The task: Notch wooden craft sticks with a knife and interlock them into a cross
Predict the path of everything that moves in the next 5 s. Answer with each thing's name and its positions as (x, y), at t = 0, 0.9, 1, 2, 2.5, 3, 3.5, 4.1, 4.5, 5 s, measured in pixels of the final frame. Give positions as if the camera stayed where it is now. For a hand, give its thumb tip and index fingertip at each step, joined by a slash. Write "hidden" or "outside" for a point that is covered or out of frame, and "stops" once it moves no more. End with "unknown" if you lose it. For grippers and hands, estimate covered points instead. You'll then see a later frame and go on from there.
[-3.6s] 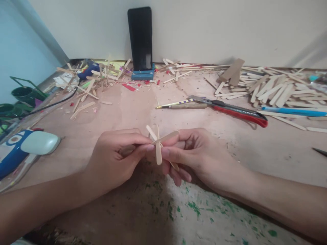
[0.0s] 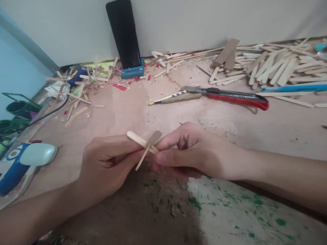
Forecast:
interlocked wooden craft stick cross: (148, 146) (150, 142) (149, 144) (149, 138) (147, 139) (147, 131) (150, 130) (149, 131) (149, 133) (143, 146)
left hand: (148, 148)/(151, 163) (135, 139)/(149, 130) (150, 152)/(153, 131) (152, 133)/(147, 133) (152, 134)/(147, 144) (150, 131)/(146, 137) (142, 133)/(148, 139) (141, 138)/(147, 142) (144, 141)/(140, 122) (145, 126)/(141, 132)
right hand: (144, 173)/(163, 174) (163, 145)/(157, 159) (161, 148)/(167, 164) (154, 144)/(157, 160) (152, 144)/(160, 163) (147, 138)/(154, 161) (140, 146)/(159, 160) (135, 146)/(154, 161) (148, 143)/(163, 166) (152, 134)/(157, 147)

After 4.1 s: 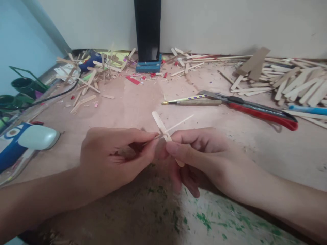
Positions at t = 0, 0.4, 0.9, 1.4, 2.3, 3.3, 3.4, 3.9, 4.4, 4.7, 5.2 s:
interlocked wooden craft stick cross: (166, 134) (164, 135) (158, 149) (158, 165) (171, 144) (164, 133) (163, 133) (165, 134) (166, 135) (167, 135) (163, 139)
left hand: (154, 139)/(160, 145) (157, 144)/(159, 123) (166, 128)/(156, 133) (169, 138)/(159, 142) (167, 136)/(165, 124) (160, 140)/(155, 149) (163, 142)/(155, 151) (157, 144)/(157, 155) (159, 147)/(154, 159) (161, 145)/(156, 153) (157, 146)/(152, 166)
right hand: (154, 150)/(168, 169) (162, 147)/(175, 174) (171, 138)/(172, 153) (156, 169)/(174, 180) unknown

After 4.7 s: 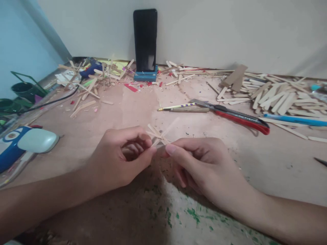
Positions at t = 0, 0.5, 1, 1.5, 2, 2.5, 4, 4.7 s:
interlocked wooden craft stick cross: (161, 137) (158, 141) (158, 147) (156, 152) (156, 160) (154, 168) (162, 146) (164, 142)
left hand: (156, 147)/(151, 154) (153, 148)/(148, 166) (152, 147)/(161, 147) (152, 147)/(157, 155) (161, 150)/(155, 156) (162, 158)/(153, 164) (164, 188)/(169, 144) (165, 193)/(165, 141)
right hand: (160, 148)/(183, 183) (161, 145)/(180, 181) (156, 155)/(183, 178) (155, 160)/(183, 182) (158, 148)/(165, 149) (156, 165)/(171, 165) (163, 147)/(166, 170) (164, 146)/(166, 164)

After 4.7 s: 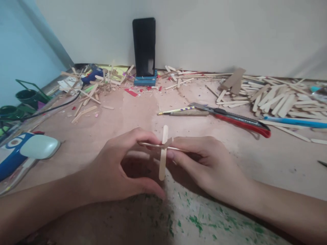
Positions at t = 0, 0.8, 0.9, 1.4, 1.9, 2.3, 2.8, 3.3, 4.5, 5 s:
interlocked wooden craft stick cross: (164, 147) (167, 144) (167, 142) (164, 145) (158, 146) (160, 147) (157, 143) (161, 140) (163, 146) (163, 151)
left hand: (166, 200)/(164, 146) (166, 160)/(150, 145) (168, 154)/(149, 148) (172, 162)/(158, 180) (161, 161)/(145, 174) (161, 162)/(142, 175) (157, 155)/(146, 171) (153, 147)/(155, 163) (154, 148)/(153, 162) (155, 152)/(153, 168)
right hand: (163, 151)/(166, 169) (168, 144)/(161, 161) (168, 144)/(157, 159) (162, 151)/(165, 170) (162, 157)/(162, 157) (166, 155)/(169, 169) (166, 155)/(163, 159) (160, 147)/(159, 155) (163, 144)/(168, 147) (157, 155)/(164, 161)

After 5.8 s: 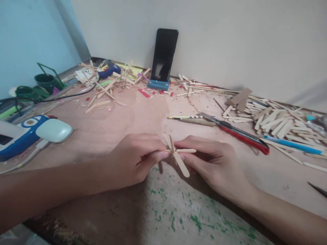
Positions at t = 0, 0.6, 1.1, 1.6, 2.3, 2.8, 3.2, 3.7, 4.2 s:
interlocked wooden craft stick cross: (174, 152) (172, 149) (173, 147) (172, 149) (173, 148) (172, 150) (169, 152) (168, 147) (169, 141)
left hand: (166, 151)/(168, 166) (165, 147)/(165, 159) (166, 147)/(168, 160) (172, 156)/(169, 153) (167, 149)/(172, 153) (167, 147)/(167, 159) (164, 149)/(159, 162) (164, 148)/(159, 158) (166, 136)/(163, 138)
right hand: (174, 152)/(169, 149) (171, 157)/(167, 144) (179, 148)/(167, 146) (174, 152)/(174, 159) (174, 151)/(171, 153) (169, 153)/(172, 149) (167, 157)/(166, 150) (173, 151)/(169, 141) (183, 143)/(179, 153)

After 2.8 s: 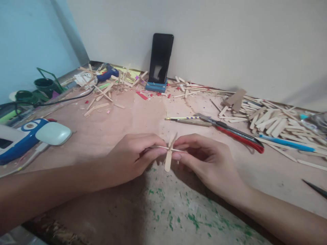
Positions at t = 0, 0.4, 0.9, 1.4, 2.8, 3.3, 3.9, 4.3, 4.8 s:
interlocked wooden craft stick cross: (170, 150) (167, 153) (165, 148) (166, 141) (166, 130) (147, 134) (153, 142) (184, 167) (187, 205)
left hand: (164, 147)/(164, 159) (161, 150)/(157, 162) (161, 148)/(156, 158) (163, 137)/(160, 139) (155, 125)/(155, 124) (143, 121)/(144, 132) (149, 133)/(146, 140) (173, 125)/(123, 120) (164, 226)/(157, 224)
right hand: (166, 153)/(169, 149) (163, 157)/(163, 150) (170, 151)/(166, 141) (179, 143)/(176, 152) (180, 129)/(176, 129) (180, 127)/(176, 126) unknown

